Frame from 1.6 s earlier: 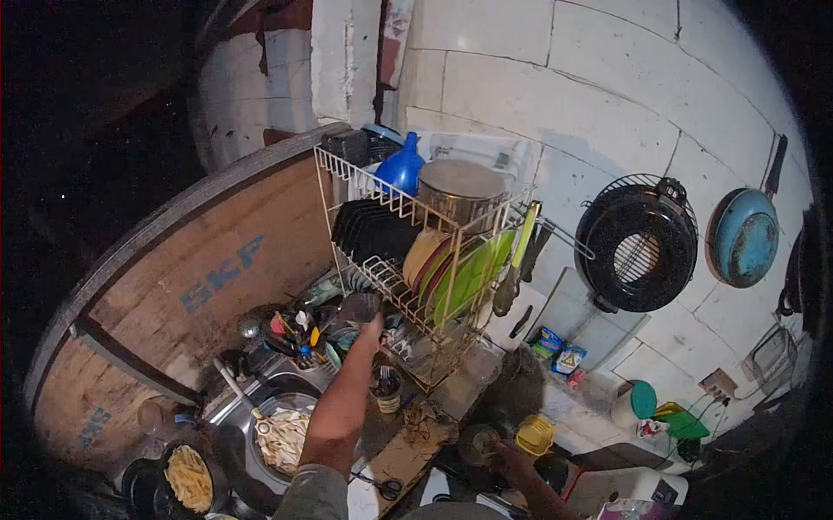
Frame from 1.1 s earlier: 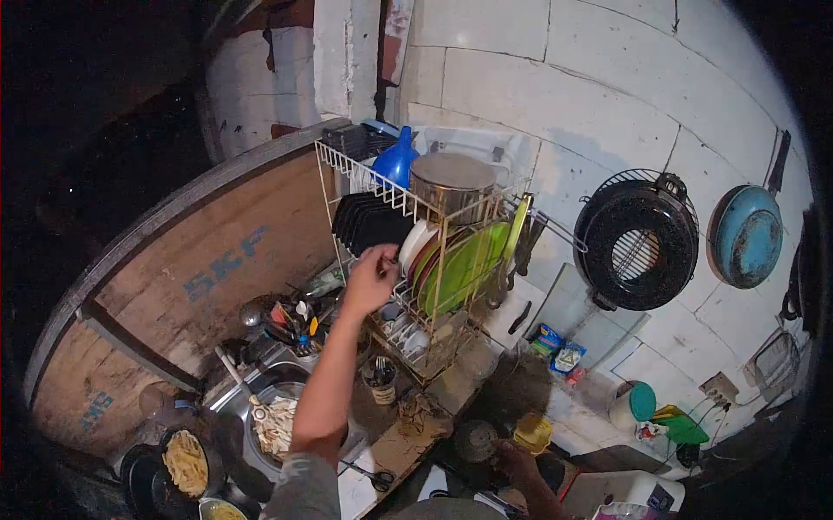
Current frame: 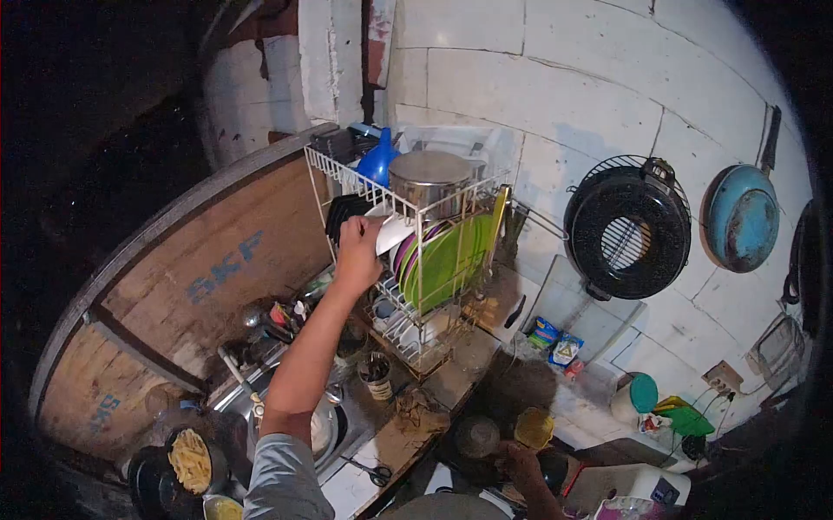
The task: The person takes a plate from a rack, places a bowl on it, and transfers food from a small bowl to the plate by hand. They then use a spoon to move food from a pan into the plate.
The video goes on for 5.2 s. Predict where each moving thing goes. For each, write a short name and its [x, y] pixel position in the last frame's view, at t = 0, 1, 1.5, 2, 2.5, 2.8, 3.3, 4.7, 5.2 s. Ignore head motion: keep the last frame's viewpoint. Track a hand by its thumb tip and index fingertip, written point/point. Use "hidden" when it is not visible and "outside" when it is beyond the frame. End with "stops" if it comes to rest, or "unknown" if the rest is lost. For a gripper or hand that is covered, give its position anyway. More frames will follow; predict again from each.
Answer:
white plate: [394, 233] outside hidden hidden outside outside outside hidden hidden
right hand: [509, 448]/[499, 449] outside outside outside unknown

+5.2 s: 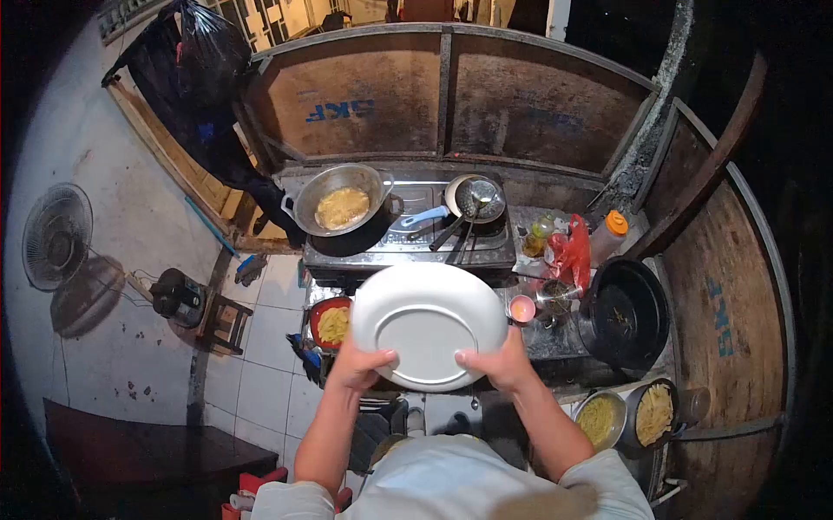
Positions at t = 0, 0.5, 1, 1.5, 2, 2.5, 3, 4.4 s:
white plate: [428, 330] [338, 449] [331, 457] [420, 374] [421, 351] [420, 323] [346, 465] [431, 382]
black bowl with red rim holding sliced food: hidden [340, 425] [336, 428] hidden hidden hidden [344, 447] hidden
left hand: [394, 358]/[393, 317] [264, 398]/[271, 392] [276, 385]/[288, 375] [397, 386]/[402, 368] [394, 358]/[404, 348] [382, 346]/[385, 312] [264, 431]/[273, 420] [407, 386]/[412, 373]
right hand: [458, 360]/[457, 331] [396, 449]/[369, 455] [395, 445]/[361, 434] [443, 381]/[440, 365] [449, 361]/[439, 346] [448, 349]/[449, 322] [411, 487]/[387, 489] [458, 386]/[447, 368]

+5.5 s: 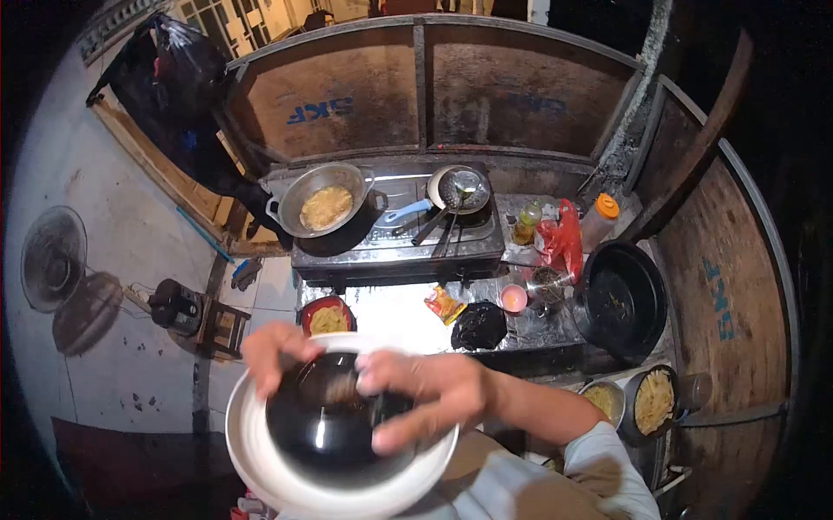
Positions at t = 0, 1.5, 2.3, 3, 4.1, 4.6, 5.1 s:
white plate: [341, 432] [390, 347] [387, 309] [394, 361] [368, 369] [359, 352] [362, 331]
black bowl with red rim holding sliced food: [338, 416] hidden hidden [387, 311] [389, 309] [389, 305] [396, 306]
left hand: [236, 367]/[262, 358] [365, 369]/[362, 342] [378, 319]/[373, 314] [370, 376]/[370, 366] [347, 390]/[339, 376] [346, 378]/[329, 364] [355, 356]/[335, 344]
right hand: [396, 438]/[369, 440] [419, 377]/[416, 346] [403, 312]/[409, 304] [435, 365]/[430, 346] [401, 320]/[401, 301] [391, 320]/[397, 298] [400, 315]/[405, 301]

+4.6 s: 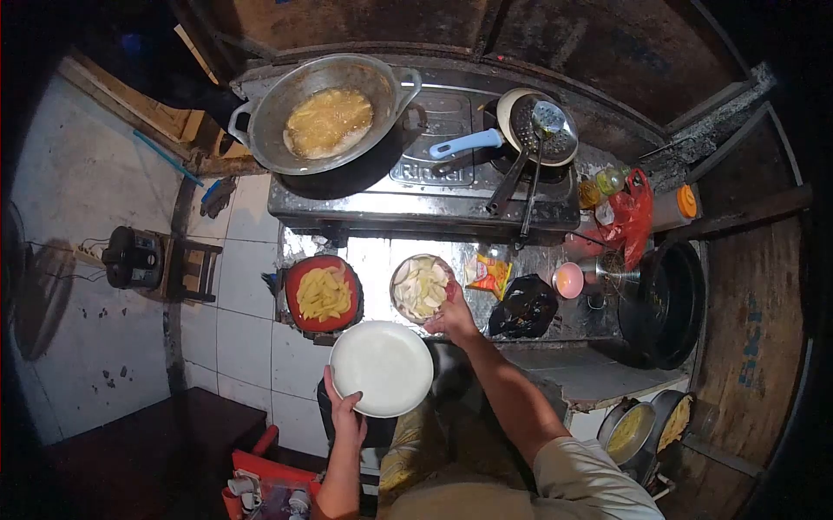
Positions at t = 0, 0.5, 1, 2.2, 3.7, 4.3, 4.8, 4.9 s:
white plate: [381, 368] [385, 334] [401, 290] [418, 300] [378, 392] outside outside outside
black bowl with red rim holding sliced food: [423, 287] [430, 285] [444, 294] [467, 325] [419, 289] stops
left hand: [360, 400]/[331, 368] [371, 364]/[339, 340] [390, 317]/[359, 298] [389, 367]/[382, 353] [337, 413]/[338, 394] outside outside outside
right hand: [428, 315]/[433, 274] [437, 302]/[441, 275] [457, 310]/[461, 280] [481, 348]/[488, 320] [429, 373]/[434, 362] outside outside outside

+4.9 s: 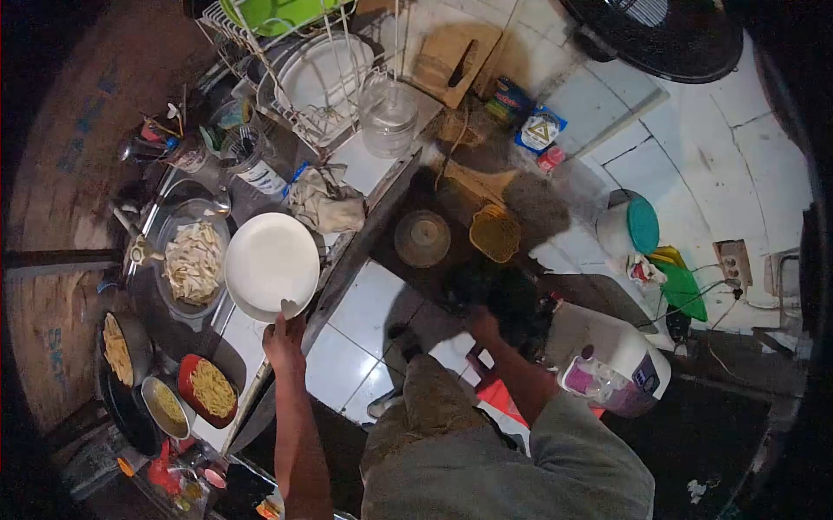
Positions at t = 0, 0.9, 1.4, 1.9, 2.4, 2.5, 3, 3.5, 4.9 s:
black ribbed bowl: [469, 286] [470, 287] [464, 283] [460, 294] [343, 410] [318, 443] outside outside outside
left hand: [278, 315]/[283, 311] [421, 329]/[417, 324] [449, 294]/[453, 294] [451, 312]/[443, 306] [348, 426]/[330, 418] [323, 462]/[311, 456] outside outside outside
right hand: [462, 321]/[471, 306] [468, 287]/[481, 265] [494, 288]/[468, 284] [468, 302]/[474, 291] [357, 418]/[343, 385] [332, 447]/[314, 416] outside/[287, 518] outside outside

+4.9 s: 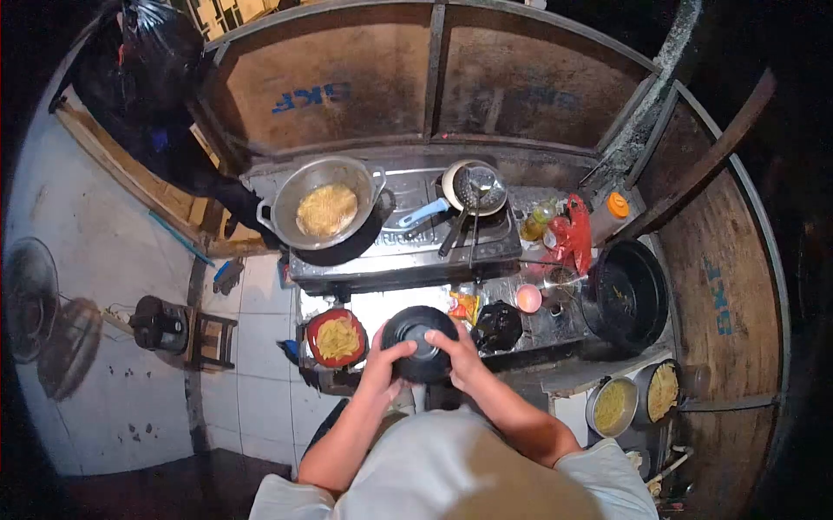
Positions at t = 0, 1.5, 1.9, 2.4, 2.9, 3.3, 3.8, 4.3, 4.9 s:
black bowl with red rim holding sliced food: hidden [390, 377] [394, 372] [429, 359] [439, 393] [440, 358] [439, 266] [476, 224] [444, 289]
black ribbed bowl: [420, 343] [405, 318] [411, 317] [440, 285] [445, 336] [445, 307] [433, 321] [470, 291] [444, 349]
left hand: [414, 349]/[397, 322] [314, 321]/[360, 285] [324, 321]/[362, 300] [352, 349]/[387, 285] [401, 406]/[392, 321] [432, 407]/[395, 317] [421, 371]/[382, 280] [451, 352]/[411, 230] [438, 401]/[403, 301]
right hand: [428, 336]/[434, 319] [402, 419]/[459, 329] [414, 421]/[459, 325] [449, 423]/[506, 291] [456, 440]/[504, 330] [450, 398]/[487, 308] [440, 357]/[474, 265] [482, 346]/[526, 234] [464, 393]/[493, 289]

